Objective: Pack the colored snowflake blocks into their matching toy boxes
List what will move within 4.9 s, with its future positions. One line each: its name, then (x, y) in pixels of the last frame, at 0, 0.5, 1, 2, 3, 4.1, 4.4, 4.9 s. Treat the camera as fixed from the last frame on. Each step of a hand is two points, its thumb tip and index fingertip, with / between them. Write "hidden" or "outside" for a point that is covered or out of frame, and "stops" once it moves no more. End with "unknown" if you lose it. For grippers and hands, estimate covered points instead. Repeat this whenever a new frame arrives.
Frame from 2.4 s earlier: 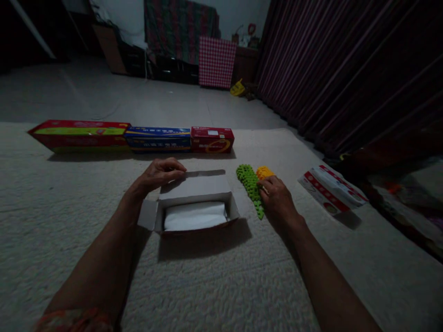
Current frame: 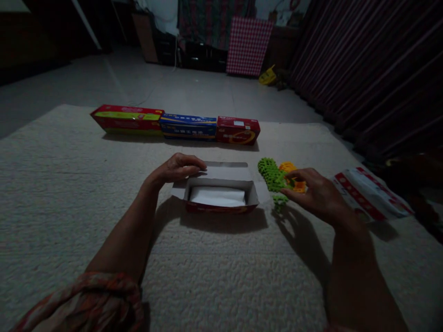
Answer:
green lattice snowflake block: (284, 185) (208, 188) (200, 195) stops
green window snowflake block: hidden hidden hidden (277, 183) (276, 195) (226, 192) (221, 198) (222, 197)
right hand: (279, 188)/(282, 179) (210, 198)/(208, 190) (215, 189)/(213, 184) (280, 182)/(276, 177) (274, 203)/(276, 196) (229, 201)/(225, 192) (231, 199)/(227, 193) (280, 176)/(278, 174)

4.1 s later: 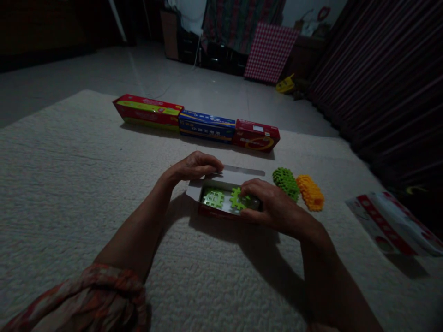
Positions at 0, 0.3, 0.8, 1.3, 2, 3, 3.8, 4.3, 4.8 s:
green lattice snowflake block: hidden hidden hidden (290, 194) (293, 194) (295, 199) (213, 193) (215, 197) (215, 197)
right hand: (244, 210)/(241, 200) (247, 208)/(245, 201) (299, 191)/(297, 188) (295, 194)/(289, 185) (300, 193)/(297, 193) (295, 206)/(296, 195) (221, 203)/(219, 192) (250, 200)/(242, 204) (240, 208)/(235, 217)

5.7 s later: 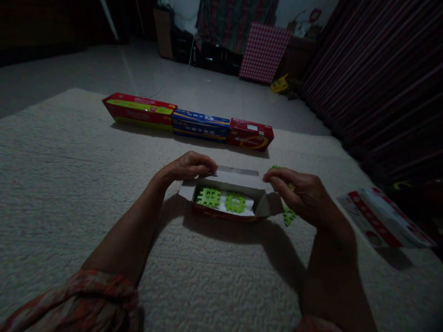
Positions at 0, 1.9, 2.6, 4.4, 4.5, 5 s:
green framed snowflake block: hidden (283, 203) (243, 198) (237, 202) stops
right hand: (270, 181)/(262, 183) (279, 210)/(278, 204) (250, 207)/(245, 196) (291, 188)/(285, 186) (293, 188)/(287, 188) (280, 203)/(279, 197)

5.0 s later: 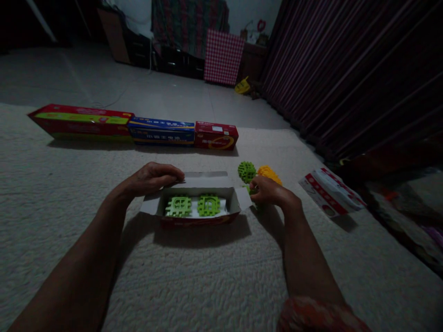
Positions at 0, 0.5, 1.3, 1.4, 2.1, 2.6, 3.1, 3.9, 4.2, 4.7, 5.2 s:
solid green snowflake block: (251, 192) (251, 190) (248, 186) (255, 182) (233, 204) (214, 203) (210, 206) stops
green window snowflake block: hidden hidden hidden hidden hidden hidden hidden (251, 175) (250, 181) (247, 187) (252, 175)
right hand: (252, 197)/(251, 191) (251, 198)/(250, 194) (250, 193)/(247, 182) (255, 189)/(252, 177) (236, 213)/(228, 201) (219, 212)/(211, 203) (243, 185)/(237, 178) (253, 176)/(248, 171) (255, 179)/(252, 181) (249, 197)/(249, 192) (248, 183)/(252, 174)

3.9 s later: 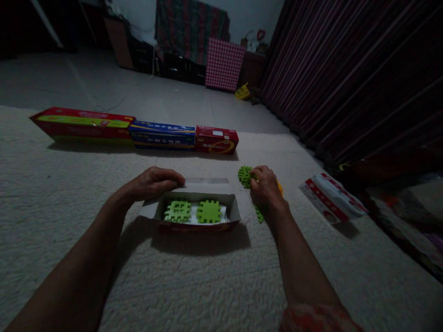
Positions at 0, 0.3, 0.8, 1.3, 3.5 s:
green window snowflake block: (251, 180) (250, 186) (246, 192) (252, 180) (177, 211)
right hand: (253, 180)/(247, 176) (255, 184)/(252, 186) (249, 202)/(249, 197) (248, 188)/(252, 179) (251, 175)/(248, 171)

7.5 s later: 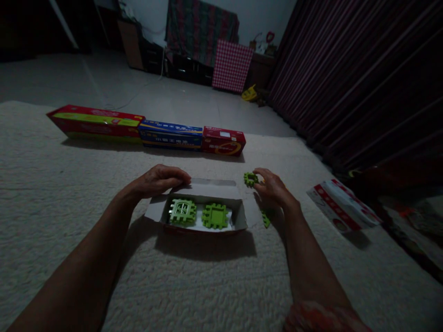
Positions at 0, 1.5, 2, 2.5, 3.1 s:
green square-frame snowflake block: (252, 178) (222, 211) (217, 215) stops
green openwork snowflake block: hidden (249, 182) (249, 182) (251, 181) (240, 184)
right hand: (257, 185)/(251, 174) (223, 222)/(215, 210) (259, 178)/(253, 170) (253, 186)/(248, 181) (242, 192)/(238, 179)

